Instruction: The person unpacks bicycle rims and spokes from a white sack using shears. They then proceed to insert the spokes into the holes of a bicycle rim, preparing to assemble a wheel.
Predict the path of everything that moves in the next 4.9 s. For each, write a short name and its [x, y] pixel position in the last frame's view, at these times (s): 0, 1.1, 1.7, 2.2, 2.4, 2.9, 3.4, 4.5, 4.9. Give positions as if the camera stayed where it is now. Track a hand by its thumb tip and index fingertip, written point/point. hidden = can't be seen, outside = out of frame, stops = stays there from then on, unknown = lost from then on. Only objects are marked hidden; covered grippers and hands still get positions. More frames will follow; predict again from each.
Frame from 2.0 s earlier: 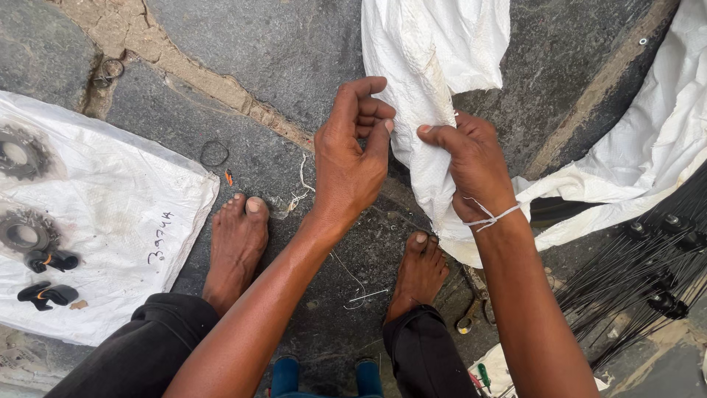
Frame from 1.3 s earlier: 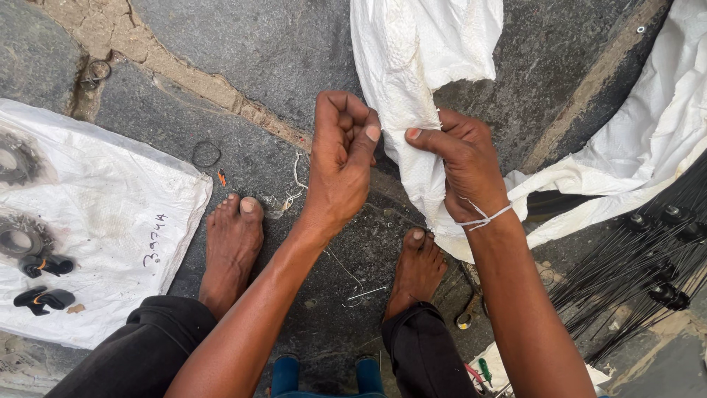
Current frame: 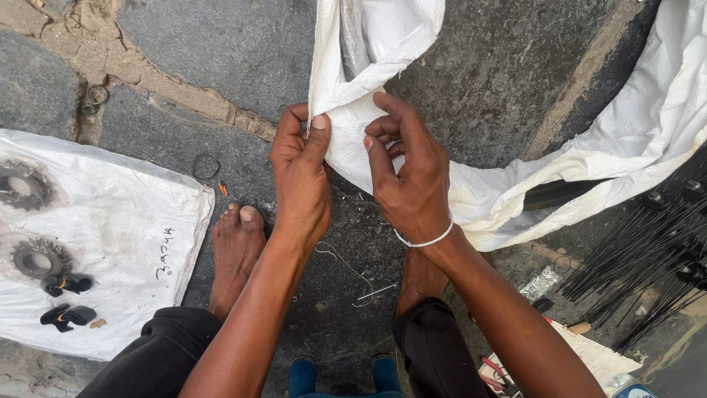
white woven sack: [464, 188] [418, 130] [468, 182] [459, 190] [459, 196] [453, 186] [476, 177] [478, 182] [487, 180]
left hand: [322, 115]/[331, 110] [295, 90]/[294, 110] [366, 146]/[309, 103] [338, 143]/[335, 132] [401, 194]/[391, 182] [377, 195]/[395, 203] [428, 181]/[420, 190] [457, 148]/[447, 147] [439, 173]/[435, 168]
right hand: [371, 140]/[379, 96] [428, 173]/[416, 189] [376, 132]/[369, 148] [447, 246]/[455, 224] [451, 256]/[451, 238] [445, 248]/[445, 234] [468, 202]/[469, 195] [499, 177]/[506, 170] [459, 207]/[468, 195]

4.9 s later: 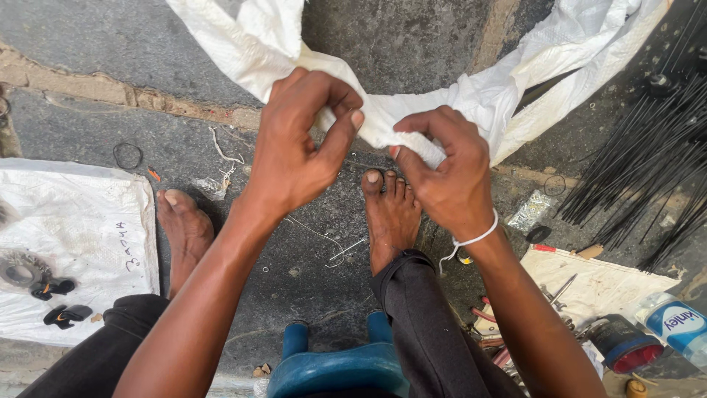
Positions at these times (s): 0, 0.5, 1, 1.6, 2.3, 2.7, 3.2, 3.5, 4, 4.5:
white woven sack: [414, 113] [400, 129] [403, 124] [392, 120] [398, 118] [393, 122] [394, 120] stops
left hand: [351, 119]/[345, 114] [340, 165]/[336, 178] [338, 171]/[344, 172] [338, 165]/[340, 152] [342, 166]/[340, 148] [345, 160]/[343, 151] [358, 158]/[342, 148] [361, 157]/[344, 146] [367, 159]/[350, 150] [371, 169]/[354, 156]
right hand: [398, 152]/[404, 135] [376, 205]/[366, 182] [374, 166]/[380, 152] [384, 174]/[388, 151] [393, 162]/[401, 148] [378, 167]/[380, 138] [394, 165]/[401, 141] [383, 175]/[392, 150] [386, 169]/[399, 143] [412, 182]/[426, 153]

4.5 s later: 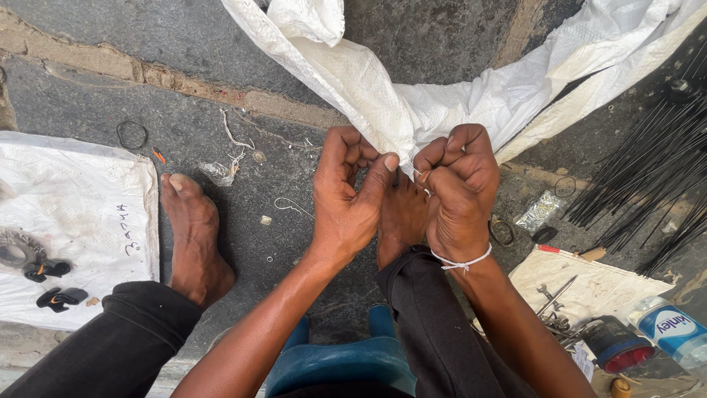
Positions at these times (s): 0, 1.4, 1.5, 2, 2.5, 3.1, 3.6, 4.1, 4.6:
white woven sack: [425, 111] [413, 138] [407, 136] [407, 127] [405, 128] [406, 126] [405, 122] [404, 122] [399, 117]
large metal shears: hidden [483, 258] [494, 271] [452, 220] [424, 208] [383, 194] [353, 171] [334, 162] [321, 136]
left hand: [392, 159]/[375, 145] [390, 179]/[369, 175] [369, 166]/[358, 157] [368, 179]/[371, 193] [375, 182]/[372, 196] [345, 168]/[337, 165] [300, 161]/[322, 164] [226, 96]/[255, 98] [230, 96]/[249, 88]
right hand: [432, 175]/[450, 147] [469, 303]/[466, 297] [479, 313]/[496, 321] [452, 272]/[489, 246] [418, 260]/[458, 232] [387, 238]/[417, 238] [355, 220]/[391, 220] [331, 218]/[378, 205] [318, 198]/[368, 175]

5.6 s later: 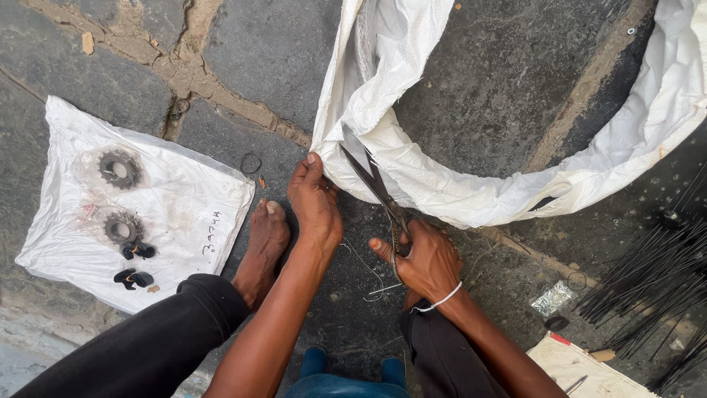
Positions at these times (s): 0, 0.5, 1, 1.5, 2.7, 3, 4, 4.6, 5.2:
white woven sack: [453, 193] [450, 190] [429, 203] [458, 182] outside hidden hidden hidden hidden
bundle of black bicycle rims: hidden hidden [333, 29] [333, 29] outside [681, 165] [365, 33] [466, 55] [448, 152]
large metal shears: [390, 208] [406, 236] [489, 308] [497, 295] [497, 295] [497, 295] [482, 255] [532, 351] outside
left hand: [313, 154]/[326, 158] [306, 156]/[317, 158] [285, 85]/[322, 85] [312, 103]/[339, 98] [243, 180]/[238, 173] [272, 179]/[267, 169] unknown
right hand: [368, 248]/[408, 253] [396, 275]/[425, 276] [495, 304]/[506, 294] [384, 169]/[394, 149] outside outside [460, 269]/[480, 263] [513, 374]/[510, 329] outside

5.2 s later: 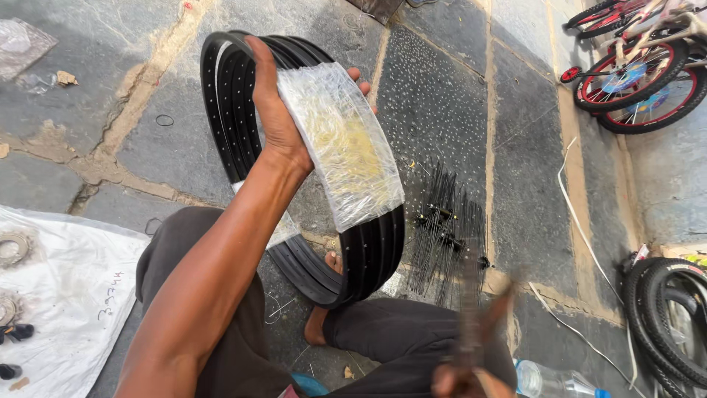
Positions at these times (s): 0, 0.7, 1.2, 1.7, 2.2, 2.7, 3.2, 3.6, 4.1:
bundle of black bicycle rims: [306, 171] [314, 175] [314, 177] [316, 179] [317, 178] [318, 178] [324, 181] [322, 182] [325, 189]
large metal shears: [473, 337] [380, 310] [380, 301] [384, 296] [387, 287] [386, 276] [385, 262] [380, 247] [379, 230]
left hand: [250, 54]/[340, 65] [283, 87]/[367, 86] [289, 94]/[364, 87] [285, 94]/[367, 88] [285, 101]/[373, 100] [288, 99]/[379, 107] [301, 106]/[389, 119] [301, 118]/[393, 135] [309, 139]/[401, 152]
right hand: [393, 378]/[376, 371] [370, 354]/[381, 363] [378, 344]/[375, 356] [371, 346]/[379, 362] [375, 336]/[384, 354] [376, 319]/[388, 343] [380, 300]/[388, 330] [380, 286]/[388, 322] [386, 263]/[393, 303]

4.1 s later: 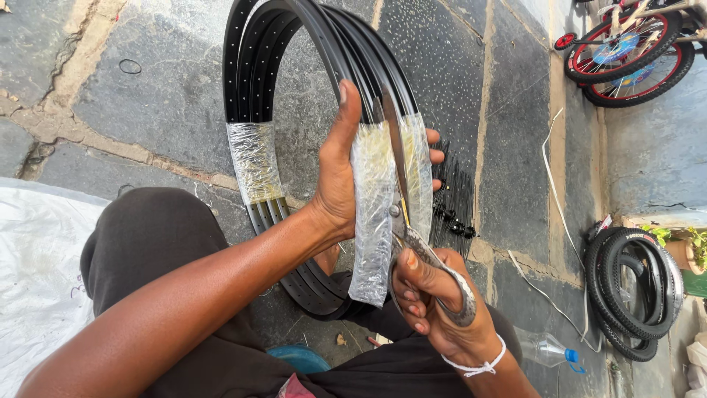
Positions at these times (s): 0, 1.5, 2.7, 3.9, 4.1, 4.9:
bundle of black bicycle rims: [328, 155] [302, 164] [298, 146] stops
large metal shears: [401, 210] [430, 243] [388, 221] [404, 213] [405, 212] [408, 190]
left hand: [338, 103]/[430, 122] outside [280, 35]/[373, 36] [307, 49]/[389, 52] [310, 50]/[391, 55] [317, 58]/[397, 64]
right hand: [410, 247]/[412, 287] [358, 243]/[350, 253] [395, 250]/[397, 274] [424, 242]/[422, 278] [423, 240]/[423, 277] [426, 221]/[432, 259]

